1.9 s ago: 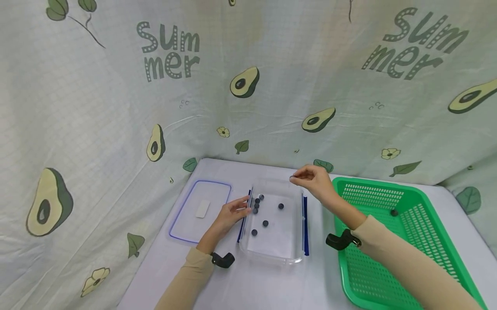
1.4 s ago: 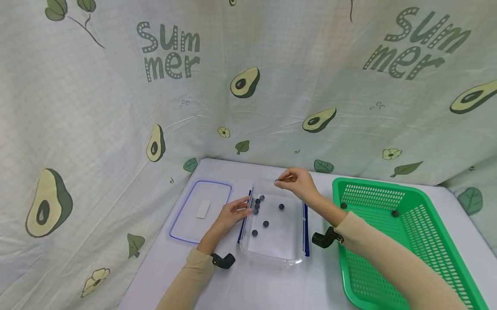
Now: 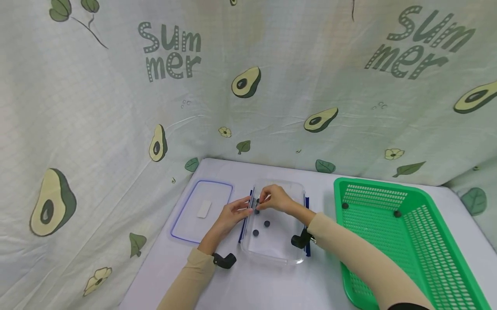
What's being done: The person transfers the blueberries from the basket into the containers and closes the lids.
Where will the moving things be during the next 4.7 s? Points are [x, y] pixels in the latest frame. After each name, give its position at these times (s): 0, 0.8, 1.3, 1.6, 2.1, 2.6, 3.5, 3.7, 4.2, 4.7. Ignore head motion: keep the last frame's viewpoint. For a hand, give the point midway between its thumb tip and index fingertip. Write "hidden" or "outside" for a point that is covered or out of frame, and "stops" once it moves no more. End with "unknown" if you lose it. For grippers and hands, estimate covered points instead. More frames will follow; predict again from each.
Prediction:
dark blueberry: [257, 207] [255, 218] [256, 227] stops
right hand: [260, 207] [261, 210] [260, 207] [261, 203] [268, 196] [293, 188] [344, 184] [352, 186] [360, 191] [358, 199]

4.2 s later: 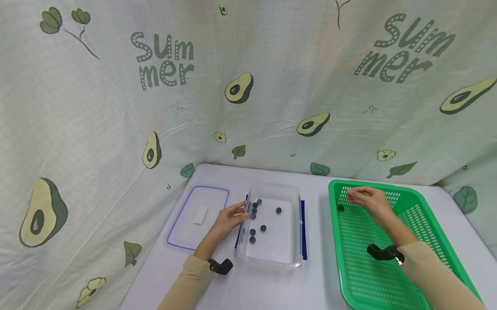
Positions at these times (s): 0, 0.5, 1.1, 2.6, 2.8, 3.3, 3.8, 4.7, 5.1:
dark blueberry: [340, 208] [340, 208] [340, 207] [340, 204] [344, 203] [349, 198] [349, 192] [336, 178] [322, 171]
right hand: [353, 193] [352, 201] [348, 207] [346, 206] [350, 205] [355, 200] [356, 194] [343, 180] [327, 172]

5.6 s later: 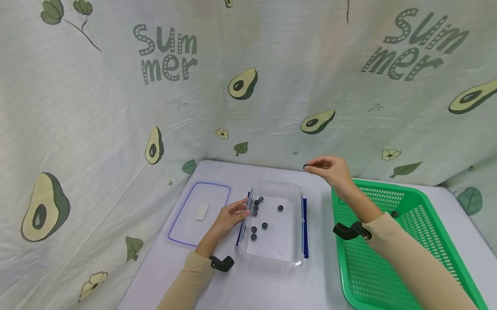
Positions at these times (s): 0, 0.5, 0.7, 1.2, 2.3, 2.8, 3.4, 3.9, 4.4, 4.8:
dark blueberry: [305, 166] [289, 170] [285, 174] [276, 180] [264, 195] [260, 203] stops
right hand: [310, 167] [293, 172] [287, 174] [278, 182] [267, 197] [264, 205] [267, 196] [275, 186] [304, 176] [333, 175]

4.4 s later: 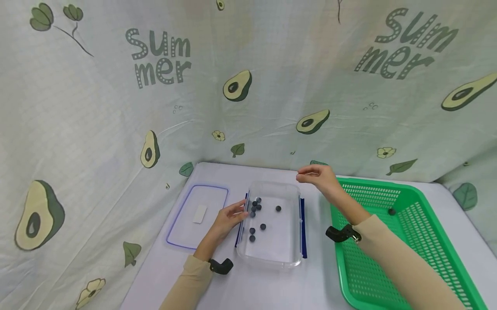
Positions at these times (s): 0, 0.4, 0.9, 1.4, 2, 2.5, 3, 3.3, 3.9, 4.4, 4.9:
dark blueberry: [391, 211] hidden hidden hidden hidden [391, 208] [388, 209] [383, 211] [381, 210] [376, 203] [360, 190]
right hand: [300, 176] [329, 175] [365, 182] [389, 195] [398, 205] [397, 207] [394, 209] [391, 211] [390, 210] [385, 204] [365, 191]

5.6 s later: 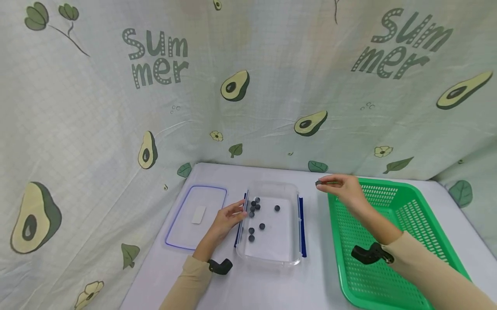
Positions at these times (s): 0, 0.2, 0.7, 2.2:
dark blueberry: [318, 183] [305, 184] [281, 186] [257, 208]
right hand: [322, 185] [308, 186] [284, 188] [260, 209]

